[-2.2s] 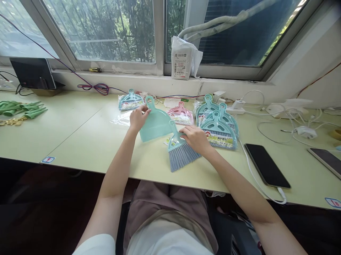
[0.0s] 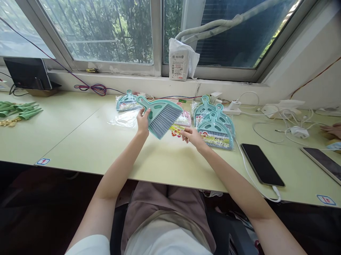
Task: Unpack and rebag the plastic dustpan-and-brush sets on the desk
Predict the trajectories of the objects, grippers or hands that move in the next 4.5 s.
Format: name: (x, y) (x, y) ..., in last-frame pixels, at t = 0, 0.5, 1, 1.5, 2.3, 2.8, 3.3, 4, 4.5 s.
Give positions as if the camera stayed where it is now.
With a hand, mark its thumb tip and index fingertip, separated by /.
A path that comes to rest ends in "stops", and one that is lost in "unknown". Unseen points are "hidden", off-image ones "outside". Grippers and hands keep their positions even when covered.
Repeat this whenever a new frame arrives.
teal plastic dustpan: (161, 115) (150, 112) (180, 138) (180, 139) (154, 117) (161, 119) (161, 120) (174, 125) (173, 124)
teal hand brush: (161, 115) (150, 112) (179, 139) (180, 140) (155, 117) (161, 119) (162, 118) (173, 123) (173, 124)
colorful printed label card: (178, 130) (168, 144) hidden hidden (165, 143) (171, 148) (169, 144) (182, 125) (179, 127)
left hand: (150, 109)/(148, 109) (138, 104)/(136, 105) (182, 129)/(181, 129) (182, 130)/(180, 129) (149, 118)/(148, 117) (158, 122)/(156, 118) (159, 123)/(154, 118) (172, 126)/(169, 120) (171, 125)/(168, 118)
right hand: (179, 132)/(182, 137) (181, 135)/(187, 139) (182, 126)/(183, 127) (181, 127)/(183, 130) (170, 149)/(168, 141) (177, 153)/(171, 146) (174, 152)/(170, 148) (182, 127)/(185, 131) (182, 130)/(185, 136)

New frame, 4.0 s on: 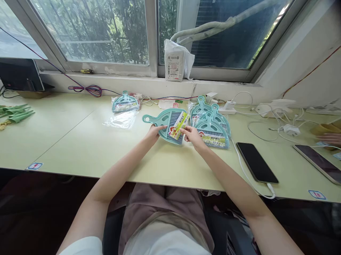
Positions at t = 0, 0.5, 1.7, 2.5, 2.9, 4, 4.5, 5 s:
teal plastic dustpan: (170, 125) (170, 125) (171, 122) (172, 123) (173, 123) (168, 121) (169, 120) (169, 115)
teal hand brush: (169, 124) (169, 124) (171, 121) (171, 122) (173, 123) (166, 120) (168, 119) (168, 115)
colorful printed label card: (178, 125) (176, 127) (178, 125) (180, 124) (180, 124) (173, 122) (175, 120) (175, 118)
clear plastic bag: (121, 120) (121, 120) (121, 120) (119, 121) (141, 122) (147, 114) (144, 113) (151, 100)
left hand: (169, 126)/(165, 121) (168, 126)/(165, 119) (168, 124)/(166, 115) (133, 123)/(133, 122) (153, 123)/(153, 125) (156, 117)/(158, 118) (155, 115)/(157, 116) (158, 116)/(161, 116)
right hand: (179, 128)/(181, 132) (178, 130)/(182, 137) (178, 128)/(181, 123) (180, 128)/(183, 123) (181, 129)/(184, 123) (171, 125)/(176, 121) (173, 124)/(178, 119) (173, 122)/(177, 117)

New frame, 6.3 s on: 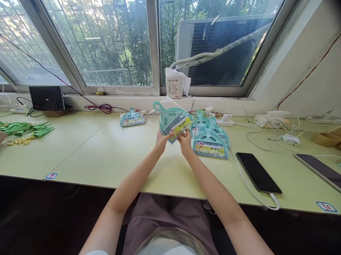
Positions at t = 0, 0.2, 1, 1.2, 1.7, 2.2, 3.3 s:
clear plastic bag: (170, 115) (173, 115) (174, 116) (175, 117) (171, 119) (176, 118) (175, 120)
left hand: (176, 133)/(170, 124) (173, 131)/(162, 121) (175, 132)/(171, 129) (181, 138)/(179, 132) (166, 126)/(164, 123) (176, 131)/(177, 128) (175, 132)/(173, 129)

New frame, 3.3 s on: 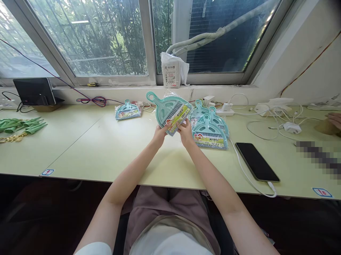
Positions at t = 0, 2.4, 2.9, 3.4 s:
teal plastic dustpan: (171, 113) (163, 122) stops
teal hand brush: (172, 113) (163, 122) stops
colorful printed label card: (177, 119) (164, 127) (165, 128) (167, 127)
clear plastic bag: (172, 111) (163, 121) stops
left hand: (173, 123)/(171, 120) (156, 128)/(157, 126) (158, 129)/(159, 129) (159, 129)/(161, 127)
right hand: (176, 122)/(181, 118) (175, 124)/(174, 125) (177, 123)/(176, 125) (178, 121)/(179, 123)

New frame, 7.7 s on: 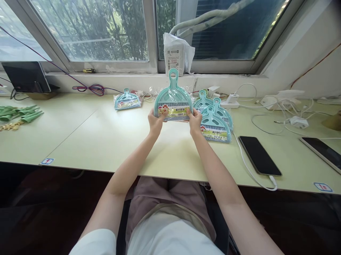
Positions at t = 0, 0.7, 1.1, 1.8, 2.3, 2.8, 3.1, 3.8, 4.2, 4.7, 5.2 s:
left hand: (169, 111)/(163, 109) (168, 110)/(163, 108) (168, 111)/(163, 108) (171, 113)/(165, 110) (170, 114)/(162, 110) (171, 117)/(151, 104) (168, 115)/(153, 104) (161, 111)/(157, 103) (160, 110)/(159, 107) (159, 109)/(158, 106) (155, 111)/(154, 108)

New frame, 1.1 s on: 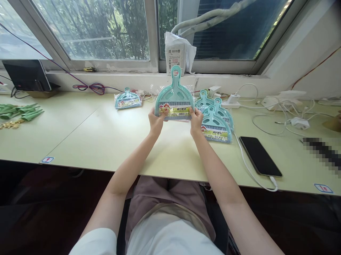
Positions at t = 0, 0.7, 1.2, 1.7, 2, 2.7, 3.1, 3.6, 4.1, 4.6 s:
teal plastic dustpan: (175, 101) (177, 103) (176, 105) (173, 105) (175, 105) (177, 104) (175, 104) (174, 104) (169, 106) (171, 107)
teal hand brush: (175, 102) (177, 105) (176, 106) (173, 106) (175, 106) (177, 105) (175, 105) (174, 105) (169, 106) (171, 108)
clear plastic bag: (174, 101) (176, 105) (175, 106) (173, 107) (174, 107) (176, 106) (175, 106) (173, 106) (169, 107) (171, 108)
left hand: (169, 110)/(164, 108) (172, 113)/(166, 110) (171, 114)/(162, 110) (171, 116)/(152, 104) (169, 115)/(154, 103) (162, 110)/(158, 103) (161, 109)/(160, 106) (160, 109)/(159, 106) stops
right hand: (191, 106)/(187, 110) (178, 111)/(192, 105) (179, 111)/(192, 105) (178, 113)/(192, 104) (179, 113)/(192, 105) (180, 112)/(193, 105) (185, 111)/(191, 103) (188, 110)/(190, 102) (184, 109)/(185, 105) (186, 111)/(187, 105)

